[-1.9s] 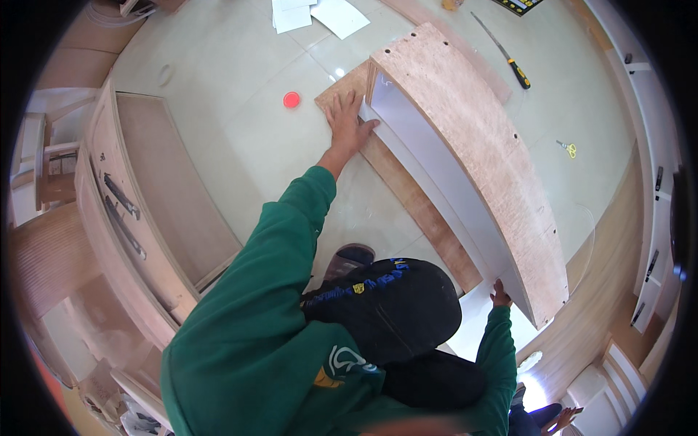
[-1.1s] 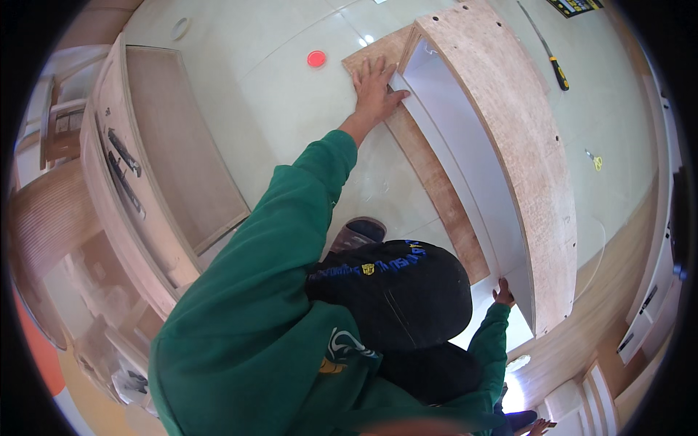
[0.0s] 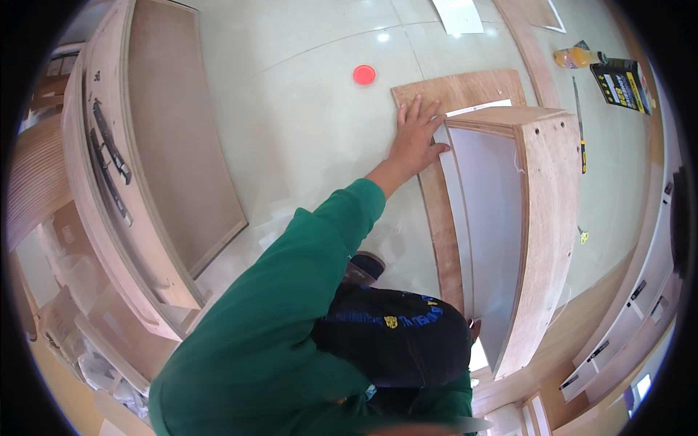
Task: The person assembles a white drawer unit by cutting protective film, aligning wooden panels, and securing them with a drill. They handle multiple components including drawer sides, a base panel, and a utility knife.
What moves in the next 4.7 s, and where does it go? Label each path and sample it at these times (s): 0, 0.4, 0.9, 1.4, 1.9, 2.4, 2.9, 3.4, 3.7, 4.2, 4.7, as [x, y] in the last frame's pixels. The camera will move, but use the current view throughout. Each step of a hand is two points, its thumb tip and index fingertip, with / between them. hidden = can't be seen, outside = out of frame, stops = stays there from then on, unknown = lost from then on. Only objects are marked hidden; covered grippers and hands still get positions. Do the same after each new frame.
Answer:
yellow utility knife: hidden hidden [397, 352] [394, 353] [381, 358] [448, 360] [476, 371] [478, 374] [473, 379] [530, 358] [533, 347]
left hand: [444, 149]/[442, 118] [440, 148]/[440, 117] [424, 115]/[423, 87] [411, 205]/[417, 186] [533, 353]/[549, 340] [526, 348]/[535, 331] [524, 348]/[533, 328] [526, 344]/[533, 325] [525, 343]/[530, 324] [529, 345]/[540, 337] [529, 323]/[538, 314]
right hand: [483, 320]/[481, 320] [476, 326]/[474, 321] [456, 330]/[465, 320] [384, 352]/[391, 356] [380, 353]/[382, 348] [449, 356]/[453, 346] [480, 369]/[477, 355] [482, 373]/[474, 362] [480, 376]/[467, 367] [533, 364]/[535, 351] [537, 352]/[540, 341]

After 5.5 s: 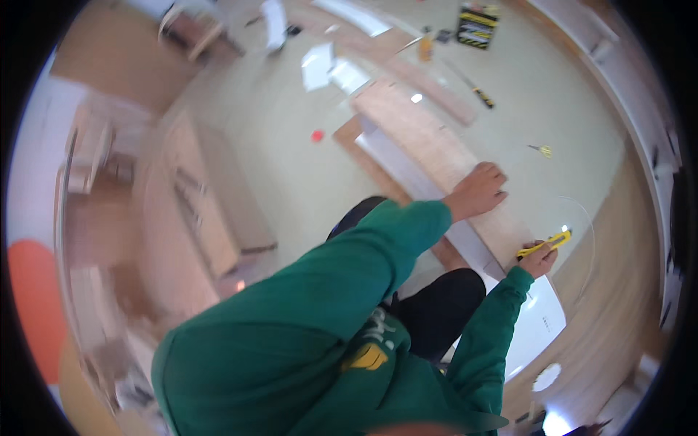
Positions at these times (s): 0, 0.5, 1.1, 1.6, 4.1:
yellow utility knife: [544, 245] [550, 238] [557, 236] [397, 217] [314, 145]
left hand: [505, 198]/[501, 185] [424, 196]/[430, 179] [243, 26]/[224, 18] [355, 237]/[348, 218] unknown
right hand: [550, 244]/[544, 242] [550, 225]/[554, 234] [554, 226]/[554, 228] [391, 222]/[400, 217] [564, 280]/[591, 256]

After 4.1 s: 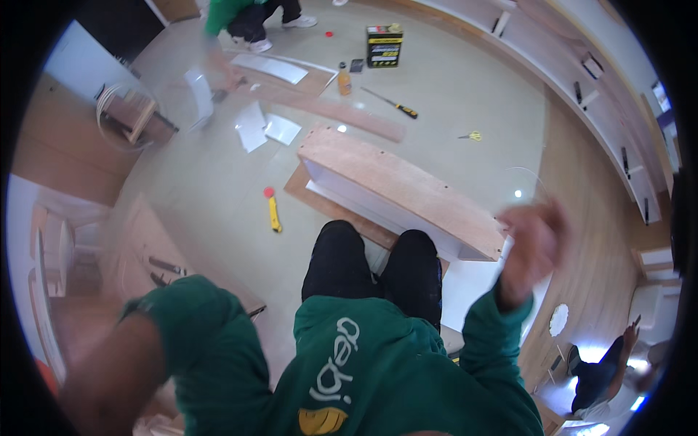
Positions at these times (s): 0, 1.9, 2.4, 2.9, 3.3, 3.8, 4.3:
black and yellow utility knife: hidden [479, 301] [467, 253] [467, 247] [465, 249] [457, 264] [449, 277]
right hand: [524, 236]/[536, 211] [488, 296]/[485, 296] [464, 257]/[464, 259] [466, 253]/[464, 255] [464, 257]/[463, 258] [454, 273]/[454, 273] [445, 286]/[446, 287]

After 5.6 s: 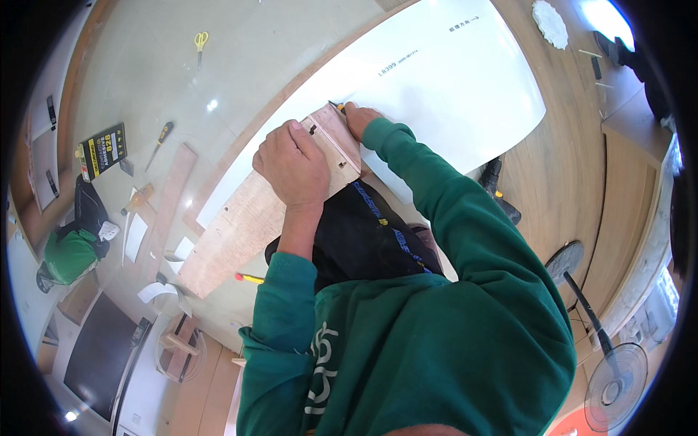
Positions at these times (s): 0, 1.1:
black and yellow utility knife: [341, 109] [376, 152]
right hand: [351, 116]/[354, 114] [380, 167]/[381, 159]

